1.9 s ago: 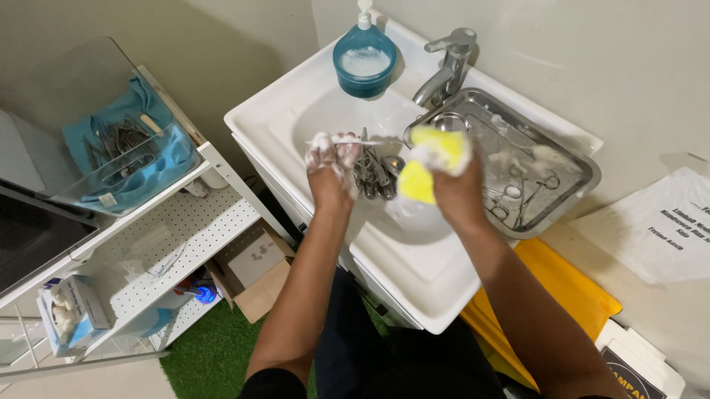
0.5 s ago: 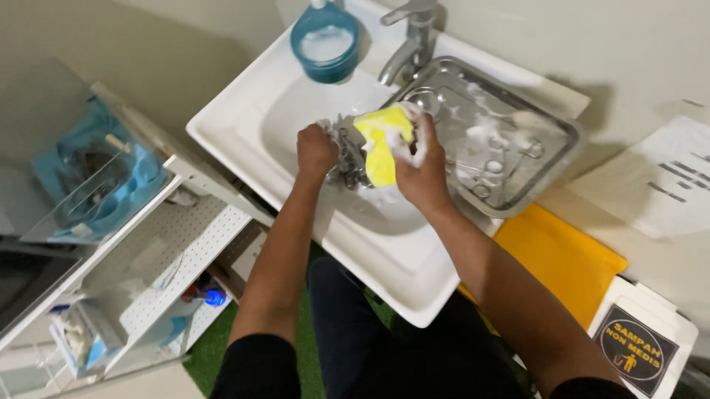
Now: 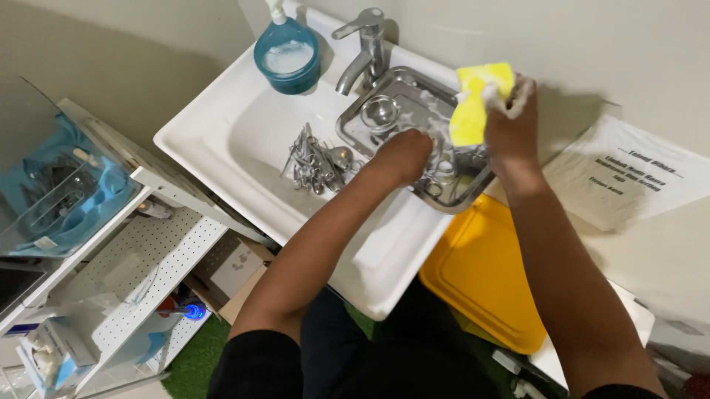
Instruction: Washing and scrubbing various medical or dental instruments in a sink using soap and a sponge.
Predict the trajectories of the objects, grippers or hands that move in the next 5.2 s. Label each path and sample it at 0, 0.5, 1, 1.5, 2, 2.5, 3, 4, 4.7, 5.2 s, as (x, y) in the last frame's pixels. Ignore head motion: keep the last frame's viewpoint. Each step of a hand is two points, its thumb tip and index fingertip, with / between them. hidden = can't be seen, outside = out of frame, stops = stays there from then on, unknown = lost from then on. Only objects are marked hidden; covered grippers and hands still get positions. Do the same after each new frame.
yellow sponge: (477, 102) (475, 110) (480, 103) (490, 97) (485, 94) (483, 97) (483, 98) (297, 153) (348, 49) (328, 79)
steel ring-handled forceps: (437, 170) (437, 165) (432, 167) (436, 165) (439, 172) (429, 184) (407, 175) (278, 158) (280, 155) (288, 174)
left hand: (414, 160)/(420, 156) (418, 162)/(419, 155) (412, 173)/(412, 168) (412, 170)/(414, 165) (442, 198)/(433, 165) (413, 198)/(410, 176) (404, 181)/(413, 174) (291, 154)/(282, 140) (286, 163)/(280, 160) (284, 172)/(275, 168)
right hand: (495, 84)/(506, 73) (485, 99)/(494, 87) (493, 94)/(501, 83) (507, 89)/(510, 84) (502, 86)/(505, 78) (500, 90)/(508, 78) (499, 89)/(507, 77) (297, 158)/(295, 122) (347, 27)/(344, 22) (331, 72)/(335, 65)

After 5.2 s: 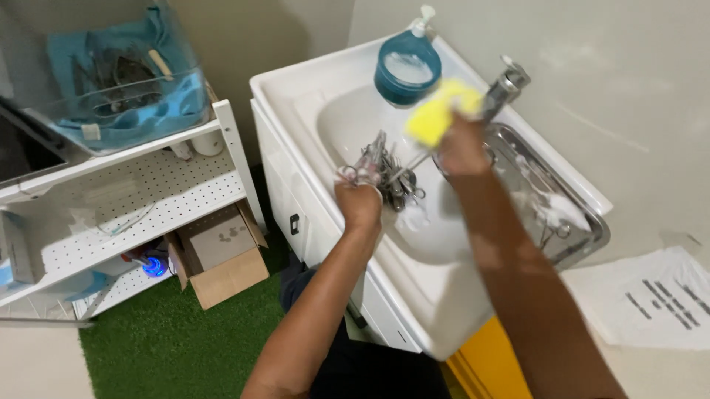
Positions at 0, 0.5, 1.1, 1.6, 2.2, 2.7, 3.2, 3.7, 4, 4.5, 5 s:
yellow sponge: (440, 112) (401, 164) (400, 169) (404, 173) (382, 160) (407, 151) (437, 124) (401, 170) (398, 176) (399, 156) (412, 147)
steel ring-handled forceps: (384, 180) (369, 182) (372, 174) (388, 164) (373, 171) (379, 161) (388, 148) (388, 152) (378, 162) (382, 165) (395, 146)
left hand: (370, 174)/(365, 167) (361, 176)/(354, 177) (370, 170)/(365, 168) (380, 162)/(382, 163) (368, 168)/(368, 154) (379, 160)/(381, 160) (380, 156)/(378, 156) (388, 159)/(380, 145) (379, 169)/(376, 173) (382, 176)/(383, 174) (389, 159)/(396, 149)
right hand: (451, 109)/(450, 104) (414, 162)/(409, 150) (422, 159)/(406, 153) (424, 162)/(412, 159) (388, 159)/(394, 138) (401, 148)/(419, 134) (427, 141)/(439, 126) (397, 160)/(400, 158) (406, 163)/(400, 164) (404, 160)/(413, 143) (424, 158)/(415, 137)

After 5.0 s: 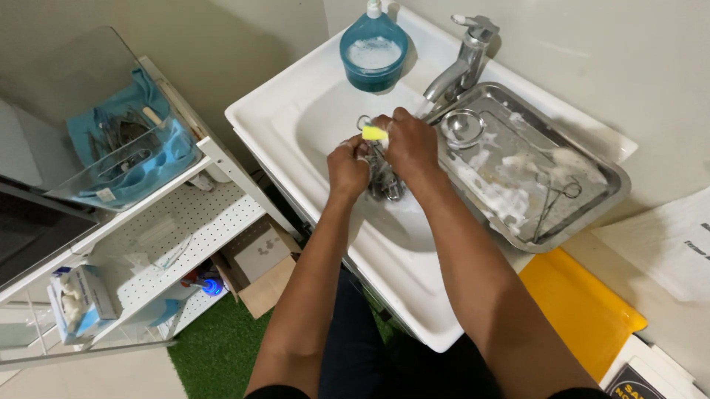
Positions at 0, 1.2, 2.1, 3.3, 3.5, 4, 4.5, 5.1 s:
yellow sponge: (375, 134) (406, 117) (365, 145) (400, 191) (380, 175) (391, 151) (367, 150) (355, 151)
steel ring-handled forceps: (364, 135) (361, 140) (352, 139) (350, 145) (356, 131) (350, 142) (338, 136) (319, 138)
left hand: (360, 150)/(367, 138) (356, 142)/(357, 136) (361, 154)/(367, 138) (304, 148)/(310, 143) (322, 137)/(328, 131) (359, 141)/(359, 134) (355, 136)/(356, 133) (343, 147)/(342, 138)
right hand: (391, 142)/(375, 124) (410, 108)/(401, 106) (367, 144)/(367, 123) (394, 183)/(401, 160) (374, 161)/(380, 142) (394, 137)/(409, 107) (369, 147)/(374, 123) (425, 55)/(432, 13)

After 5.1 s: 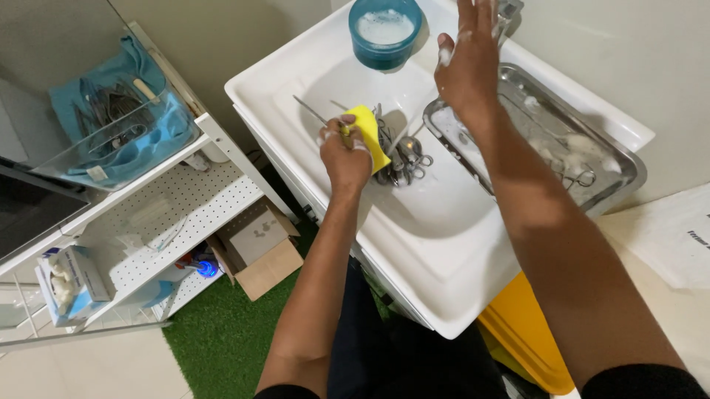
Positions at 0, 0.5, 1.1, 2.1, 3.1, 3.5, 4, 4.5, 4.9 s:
yellow sponge: (366, 136) (377, 136) (382, 145) (376, 144) (354, 147) (352, 144) (352, 140) (348, 139) (346, 136)
steel ring-handled forceps: (330, 122) (350, 124) (354, 116) (391, 124) (411, 123) (413, 123) (400, 112) (418, 132) (406, 144)
left hand: (354, 132)/(353, 123) (367, 139)/(353, 128) (379, 143)/(367, 118) (379, 159)/(357, 113) (356, 151)/(324, 127) stops
right hand: (447, 38)/outside (379, 144)/(383, 119) (390, 149)/(394, 135) (382, 152)/(388, 133) (395, 135)/(393, 139) (396, 122)/(396, 133) (384, 110)/(382, 126) (405, 142)/(418, 150) (394, 163)/(413, 166)

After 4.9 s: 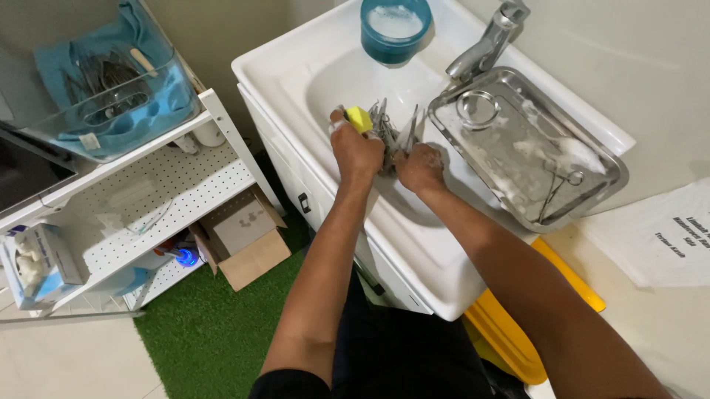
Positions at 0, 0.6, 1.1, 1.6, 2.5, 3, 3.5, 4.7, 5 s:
yellow sponge: (358, 120) (363, 121) (378, 133) (383, 119) (390, 116) (380, 129) (392, 114) (391, 100) (396, 103)
steel ring-handled forceps: (410, 135) (407, 136) (392, 137) (393, 134) (392, 136) (396, 149) (397, 134) (404, 121) (409, 121)
left hand: (368, 131)/(337, 106) (365, 135)/(335, 100) (365, 130)/(372, 118) (380, 101)/(382, 102) (363, 92)/(389, 88) (364, 90)/(378, 106) (370, 89)/(393, 98) (383, 96)/(390, 86) (395, 103)/(389, 89)
right hand: (398, 153)/(415, 158) (397, 162)/(411, 166) (385, 175)/(405, 148) (392, 175)/(408, 146) (394, 174)/(404, 161) (393, 180)/(400, 161) (393, 174)/(412, 159) (397, 169)/(428, 141) (395, 165)/(432, 136)

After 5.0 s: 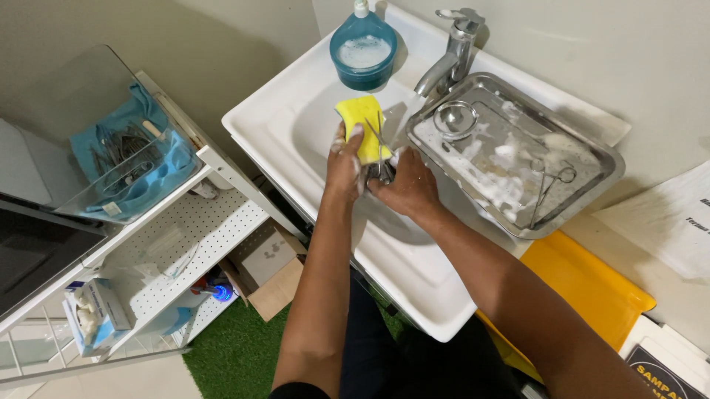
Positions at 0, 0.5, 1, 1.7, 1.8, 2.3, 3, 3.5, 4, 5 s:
yellow sponge: (364, 126) (367, 133) (361, 133) (349, 145) (347, 145) (346, 137) (319, 138) (317, 139) (321, 139) (436, 184)
steel ring-handled forceps: (379, 141) (378, 157) (374, 157) (370, 181) (370, 181) (368, 178) (393, 134) (395, 136) (367, 158) hidden
slim steel ring-handled forceps: (546, 187) (546, 187) (546, 187) (546, 187) (546, 187) (546, 187) (546, 187) (546, 187) (546, 187) (534, 180)
left hand: (360, 127)/(357, 114) (375, 136)/(368, 119) (369, 136)/(358, 119) (324, 120)/(355, 148) (321, 122)/(353, 145) (321, 121)/(340, 135) (314, 130)/(302, 131) (311, 130)/(303, 134) (315, 129)/(305, 135) (439, 166)/(438, 168)
right hand: (373, 185)/(407, 150) (374, 189)/(399, 159) (373, 189)/(398, 160) (363, 205)/(385, 175) (363, 202)/(382, 174) (363, 200)/(385, 174) (378, 149)/(376, 148) (371, 157)/(378, 150) (372, 169)/(373, 170) (551, 183)/(551, 162)

